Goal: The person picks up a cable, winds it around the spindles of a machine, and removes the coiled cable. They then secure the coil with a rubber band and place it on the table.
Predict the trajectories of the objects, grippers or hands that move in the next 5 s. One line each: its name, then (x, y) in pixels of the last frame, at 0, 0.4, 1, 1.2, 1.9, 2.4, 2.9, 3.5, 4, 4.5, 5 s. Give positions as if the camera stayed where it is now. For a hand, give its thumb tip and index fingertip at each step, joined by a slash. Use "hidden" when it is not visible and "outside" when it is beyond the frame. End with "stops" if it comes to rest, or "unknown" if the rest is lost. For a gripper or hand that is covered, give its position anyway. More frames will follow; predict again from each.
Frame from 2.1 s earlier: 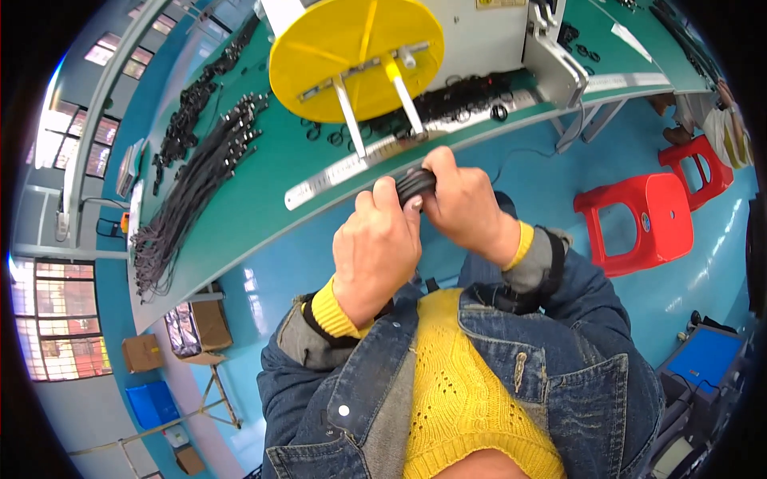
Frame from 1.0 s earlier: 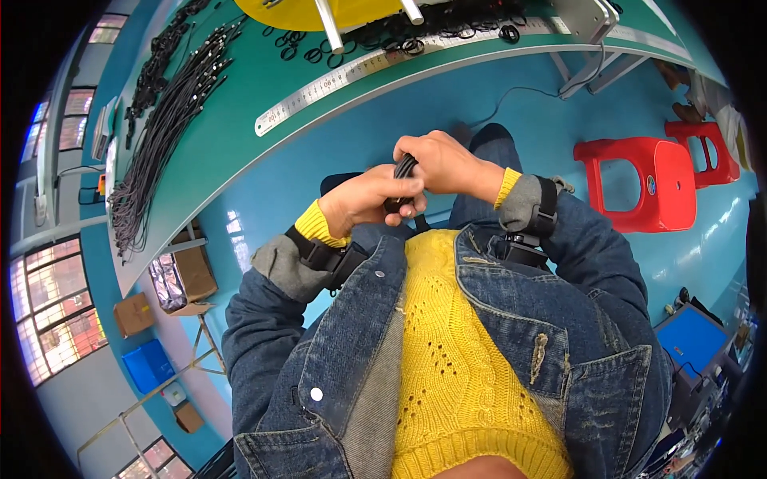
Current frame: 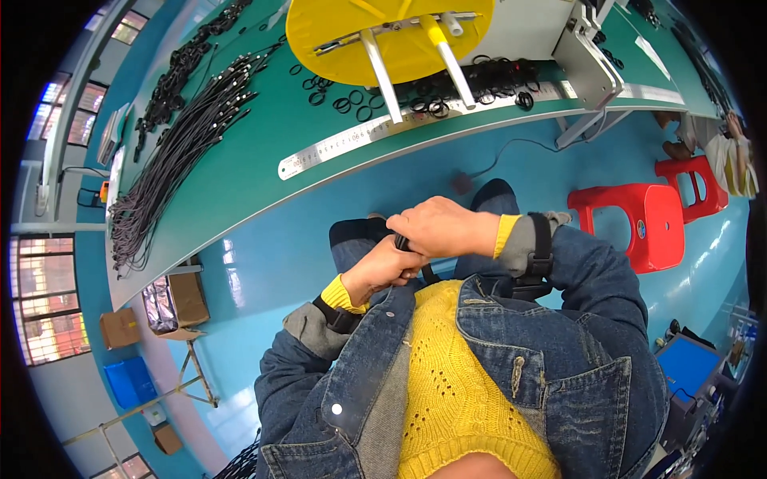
black cable: (401, 242) (362, 220) (372, 209) (379, 211) (396, 221) (268, 149) (183, 107) hidden hidden hidden hidden
black cable: hidden hidden hidden hidden hidden hidden hidden hidden (269, 211) (257, 156) (260, 161)
black rubber band: hidden hidden (397, 210) (416, 242) hidden hidden hidden hidden hidden hidden hidden
left hand: (428, 260)/(424, 258) (388, 222)/(385, 218) (396, 212)/(395, 210) (405, 224)/(402, 225) (425, 252)/(422, 237) (436, 249)/(436, 229) (191, 122)/(205, 127) (201, 161)/(201, 152) (394, 202)/(408, 178) (372, 74)/(370, 66) (355, 65)/(353, 58)
right hand: (409, 238)/(405, 227) (361, 120)/(366, 115) (409, 212)/(410, 222) (436, 246)/(425, 254) (411, 241)/(404, 226) (391, 231)/(406, 217) (441, 247)/(446, 246) (446, 242)/(451, 240) (471, 182)/(474, 145) (472, 71)/(476, 64) (464, 68)/(473, 71)

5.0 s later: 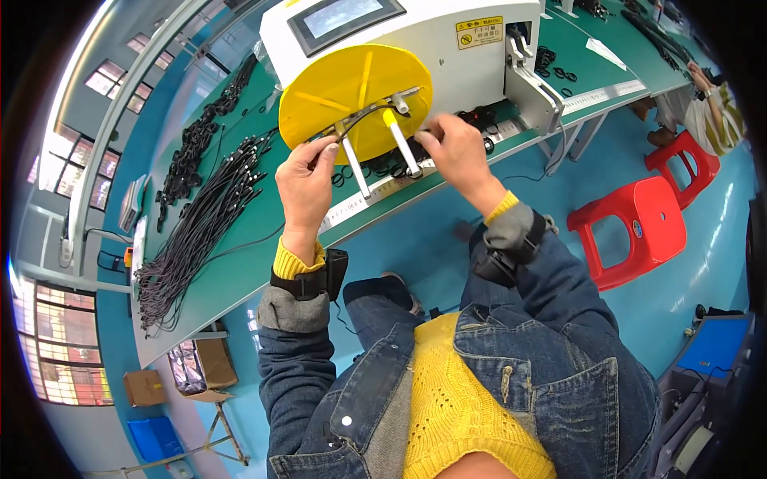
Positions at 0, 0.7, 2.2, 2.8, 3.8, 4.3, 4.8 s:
black cable: (273, 234) (268, 228) (384, 151) (399, 167) (421, 278) (424, 290) (395, 277)
left hand: (334, 150)/(333, 143) (332, 176)/(325, 161) (370, 154)/(346, 126) (398, 186)/(382, 173) (436, 262)/(441, 283) (449, 299)/(445, 302) (416, 287)/(413, 289)
right hand: (423, 132)/(431, 132) (464, 223)/(467, 225) (391, 176)/(397, 107) (401, 179)/(411, 152) (428, 264)/(430, 253) (423, 286)/(422, 275) (401, 266)/(397, 258)

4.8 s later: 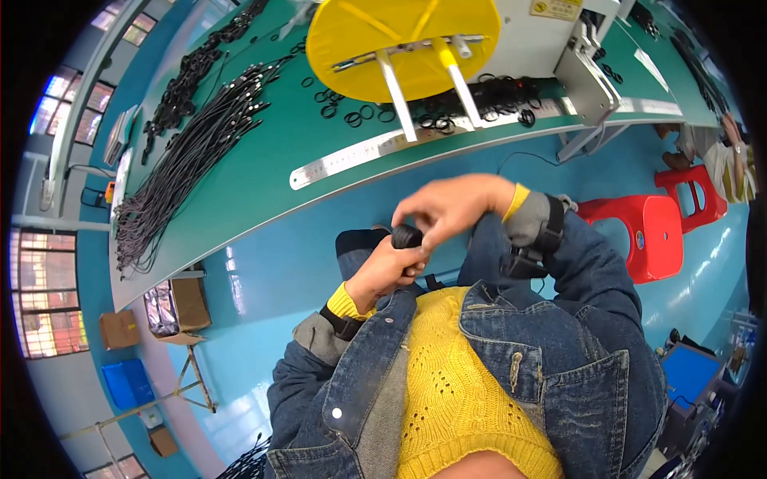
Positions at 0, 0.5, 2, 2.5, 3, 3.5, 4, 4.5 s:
black cable: (406, 238) (374, 223) (392, 235) (391, 237) (390, 239) (404, 256) (404, 253) (407, 238)
left hand: (426, 253)/(422, 255) (385, 233)/(386, 233) (423, 264)/(420, 231) (443, 266)/(441, 248) (361, 214)/(409, 223) (389, 221)/(422, 245) (401, 234)/(419, 255) (426, 265)/(418, 266)
right hand: (418, 228)/(412, 218) (386, 124)/(389, 121) (418, 257)/(417, 235) (390, 244)/(411, 229) (412, 202)/(418, 213) (412, 239)/(414, 230) (418, 239)/(420, 229) (412, 240)/(418, 235)

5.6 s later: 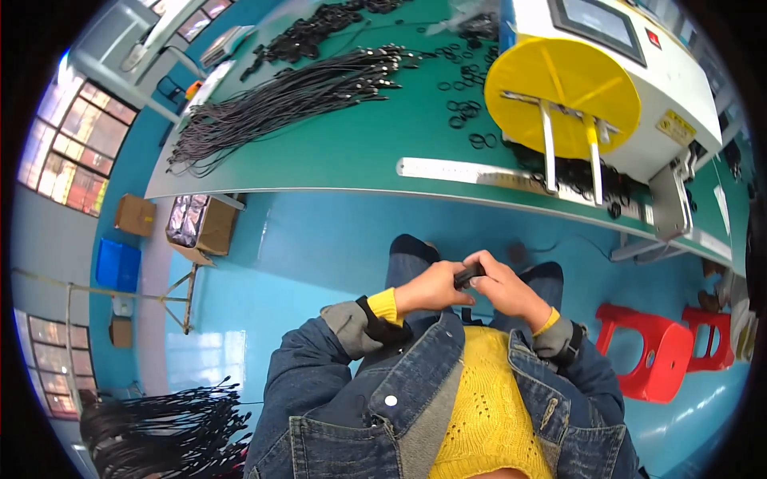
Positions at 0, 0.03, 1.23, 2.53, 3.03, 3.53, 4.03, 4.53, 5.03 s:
black cable: (467, 275) (466, 274) (277, 75) (277, 75) (277, 75) hidden hidden hidden hidden
black cable: hidden hidden hidden (304, 132) (284, 131) (392, 254) (552, 112) (539, 107) (545, 130)
bunch of black cables: hidden hidden (288, 122) (303, 153) stops
left hand: (477, 298)/(472, 288) (477, 296)/(473, 285) (340, 112)/(320, 107) (300, 130)/(298, 129) (286, 122)/(287, 119) (509, 272)/(511, 278) (536, 115)/(534, 109) (519, 117)/(519, 112) (520, 142)/(528, 119)
right hand: (468, 274)/(470, 265) (466, 269)/(471, 264) (475, 273)/(478, 278) (484, 290)/(485, 293) (488, 295)/(488, 295) (569, 264)/(575, 246) (586, 147)/(592, 140) (584, 203)/(584, 200) (554, 249)/(553, 248)

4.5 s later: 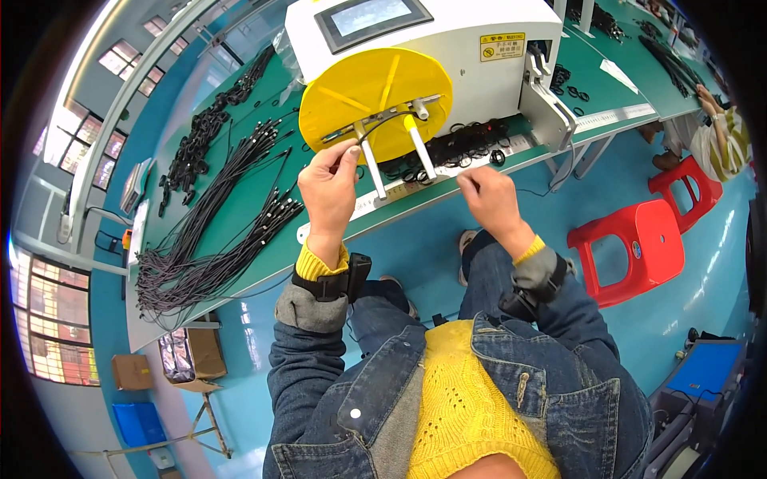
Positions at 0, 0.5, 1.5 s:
black cable: (369, 129) (375, 149) (404, 156)
left hand: (356, 150)/(356, 145) (360, 172)/(355, 151) (400, 168)/(362, 126)
right hand: (463, 178)/(464, 175) (464, 231)/(464, 231) (416, 166)/(431, 125)

